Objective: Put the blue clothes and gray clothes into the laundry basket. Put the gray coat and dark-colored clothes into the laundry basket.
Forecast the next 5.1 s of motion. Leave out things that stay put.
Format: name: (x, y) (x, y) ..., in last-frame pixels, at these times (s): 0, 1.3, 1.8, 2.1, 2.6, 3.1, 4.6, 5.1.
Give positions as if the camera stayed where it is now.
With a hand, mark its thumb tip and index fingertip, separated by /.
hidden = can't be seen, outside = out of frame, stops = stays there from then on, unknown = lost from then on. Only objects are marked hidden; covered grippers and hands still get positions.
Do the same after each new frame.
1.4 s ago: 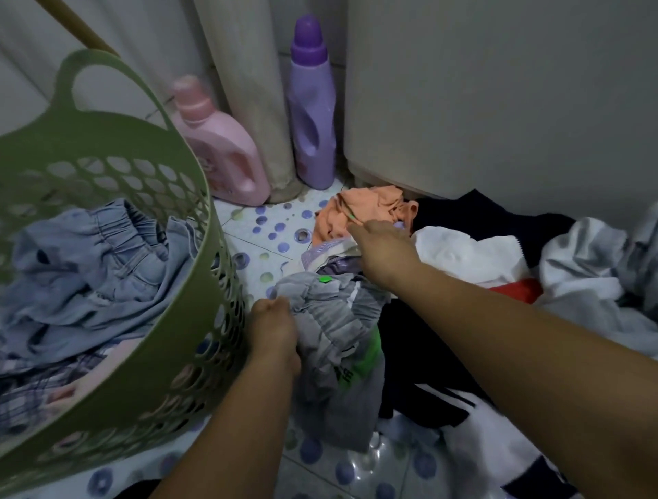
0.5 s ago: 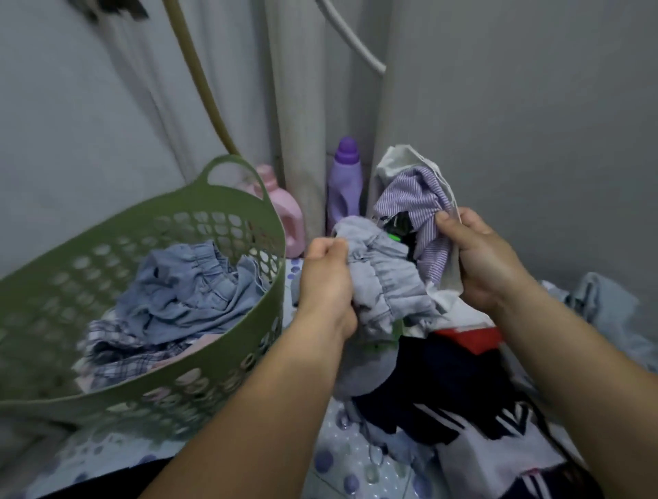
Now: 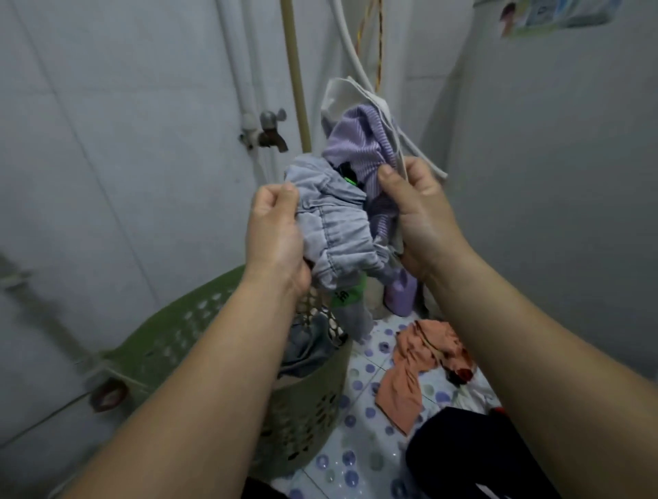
gray shorts with green print: (334, 231) (255, 365) stops
purple striped shirt with white trim: (365, 149) (300, 333) stops
light gray zip hoodie: (645, 410) (645, 410) outside outside (643, 475) (620, 402) (503, 314) (467, 392)
left hand: (296, 183)/(303, 193) (492, 380)/(490, 362) (611, 445)/(600, 419) outside/(614, 367) (492, 321)/(486, 307) (610, 386)/(550, 311) (400, 288)/(399, 287) (506, 389)/(442, 307)
right hand: (376, 169)/(379, 172) (623, 372)/(627, 356) outside (628, 356)/(641, 364) outside (622, 324)/(617, 322) (581, 278)/(570, 273) (466, 355)/(455, 340)

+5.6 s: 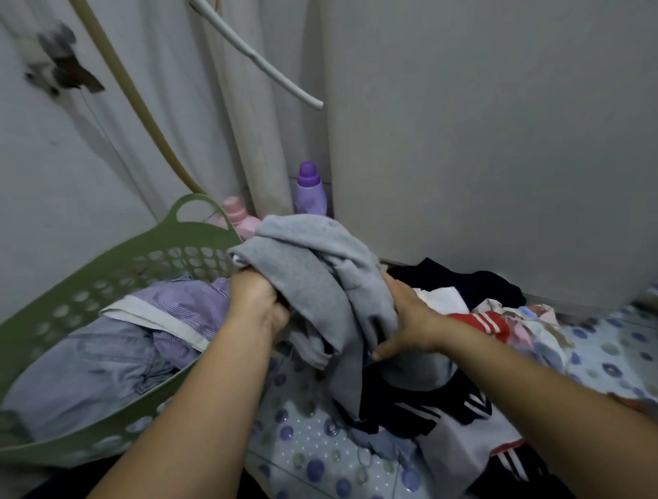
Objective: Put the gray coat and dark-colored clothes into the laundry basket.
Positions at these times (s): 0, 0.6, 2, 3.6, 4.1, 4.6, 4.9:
light gray zip hoodie: (324, 288) (150, 224) (199, 305) (161, 306) (102, 315) (194, 297) (194, 297)
navy, red and white track jacket: (452, 417) (452, 417) (452, 417) (452, 417) (452, 417) (452, 417) (431, 369)
left hand: (263, 244)/(283, 242) (21, 215)/outside (150, 339)/(150, 286) unknown
right hand: (371, 359)/(377, 271) (215, 200)/(210, 195) (245, 251)/(234, 247) (173, 330)/(154, 309) (200, 300)/(200, 286) (420, 302)/(415, 294) (424, 360)/(433, 339)

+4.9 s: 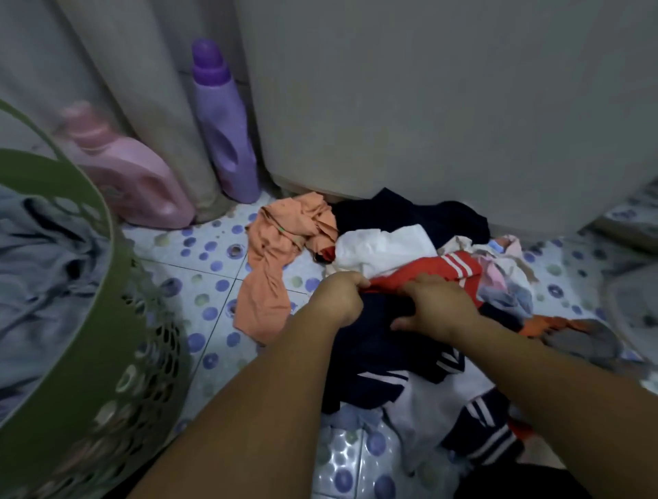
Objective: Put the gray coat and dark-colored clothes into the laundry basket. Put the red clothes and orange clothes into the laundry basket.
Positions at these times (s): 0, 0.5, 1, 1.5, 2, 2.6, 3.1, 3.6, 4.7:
navy, red and white track jacket: (411, 350) (410, 347) (412, 301) (360, 265) (356, 265) (301, 154) outside (95, 301) (69, 312)
left hand: (350, 303)/(366, 280) (374, 344)/(358, 267) (329, 235)/(333, 222) (261, 163)/(265, 148) (222, 183)/(220, 158) (307, 193)/(171, 51) outside outside outside
right hand: (392, 323)/(398, 293) (409, 290)/(410, 285) (354, 147)/(376, 143) (403, 379)/(407, 274) (429, 241)/(425, 241) (333, 29)/outside unknown

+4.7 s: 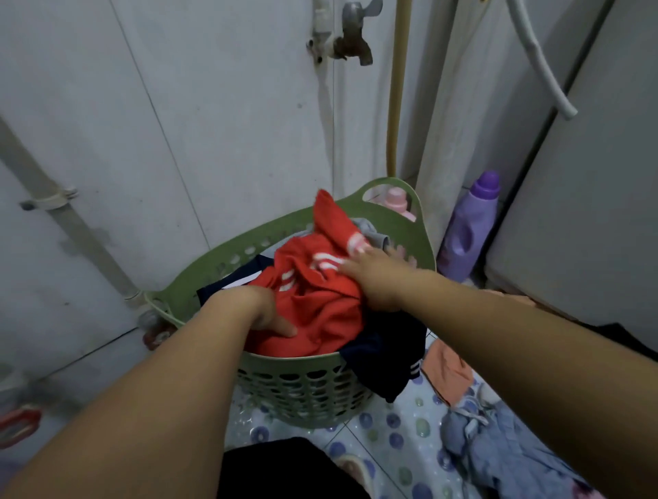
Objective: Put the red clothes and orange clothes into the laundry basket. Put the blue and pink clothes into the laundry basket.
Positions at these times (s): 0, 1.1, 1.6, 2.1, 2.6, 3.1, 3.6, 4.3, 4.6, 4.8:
navy, red and white track jacket: (319, 298) (333, 282) (322, 288) (321, 278) (391, 271) stops
peach-orange shirt with green print: (448, 368) (448, 368) (448, 368) (448, 368) (448, 368) (487, 307) (501, 296) (515, 318) (491, 327) (502, 352)
left hand: (298, 332)/(270, 296) (349, 342)/(352, 286) (340, 360)/(344, 309) (383, 319)/(378, 307) (522, 341)/(527, 314) (504, 332)/(490, 308) (494, 320)/(456, 279) (506, 277)/(496, 264) (489, 306)/(486, 277) (504, 326)/(503, 298)
right hand: (362, 291)/(330, 265) (426, 246)/(416, 227) (347, 340)/(355, 303) (372, 328)/(374, 310) (547, 351)/(542, 344) (514, 321)/(513, 311) (522, 270)/(528, 272) (607, 334)/(619, 341) (598, 400)/(606, 377) (616, 405)/(620, 388)

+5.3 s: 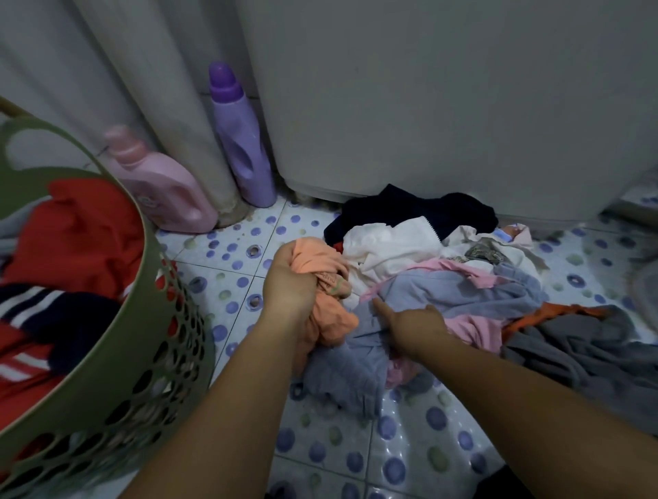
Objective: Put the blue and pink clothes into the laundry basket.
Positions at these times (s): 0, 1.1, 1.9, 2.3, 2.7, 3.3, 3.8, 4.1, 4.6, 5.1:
peach-orange shirt with green print: (324, 293) (137, 164) outside stops
light blue drawstring pants: (375, 334) (203, 172) (124, 270) (115, 261) (106, 260) (69, 314) (109, 318) (127, 285) (118, 292) (58, 294)
left hand: (305, 277)/(306, 242) outside outside/(18, 231) (130, 330)/(156, 257) (7, 227)/outside outside (15, 402)/(14, 288) (36, 344)/(32, 263) (16, 403)/(19, 298) (293, 304)/(313, 265)
right hand: (390, 327)/(376, 294) outside (205, 301)/(218, 261) (216, 327)/(230, 318) outside outside (52, 364)/(7, 298) (91, 297)/(41, 278) (75, 292)/(42, 286) (346, 314)/(327, 306)

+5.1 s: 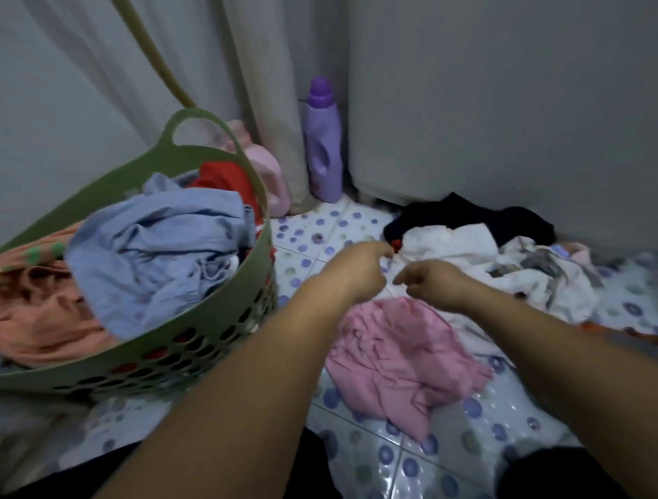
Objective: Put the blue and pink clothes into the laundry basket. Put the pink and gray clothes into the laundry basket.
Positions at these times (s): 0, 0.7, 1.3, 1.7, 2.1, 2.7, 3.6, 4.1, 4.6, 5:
pink garment: (401, 360) (401, 356) (498, 307) (484, 323) (464, 304) (398, 311) (398, 252) (64, 0) (43, 198) (47, 249)
dark gray garment: hidden (639, 373) (639, 373) outside (643, 291) (513, 309) (542, 267) outside outside (65, 138)
left hand: (376, 271)/(393, 244) (418, 325)/(421, 295) (477, 283)/(469, 281) (484, 281)/(471, 277) (464, 274)/(457, 267) (399, 279)/(391, 273) (400, 207)/(392, 196) outside outside (138, 249)/(107, 202)
right hand: (412, 292)/(394, 285) (437, 330)/(439, 324) (563, 249)/(569, 252) (578, 360)/(574, 345) (559, 217)/(561, 217) (530, 294)/(537, 290) (481, 209)/(473, 194) outside (109, 73)/(106, 67) (139, 215)/(123, 164)

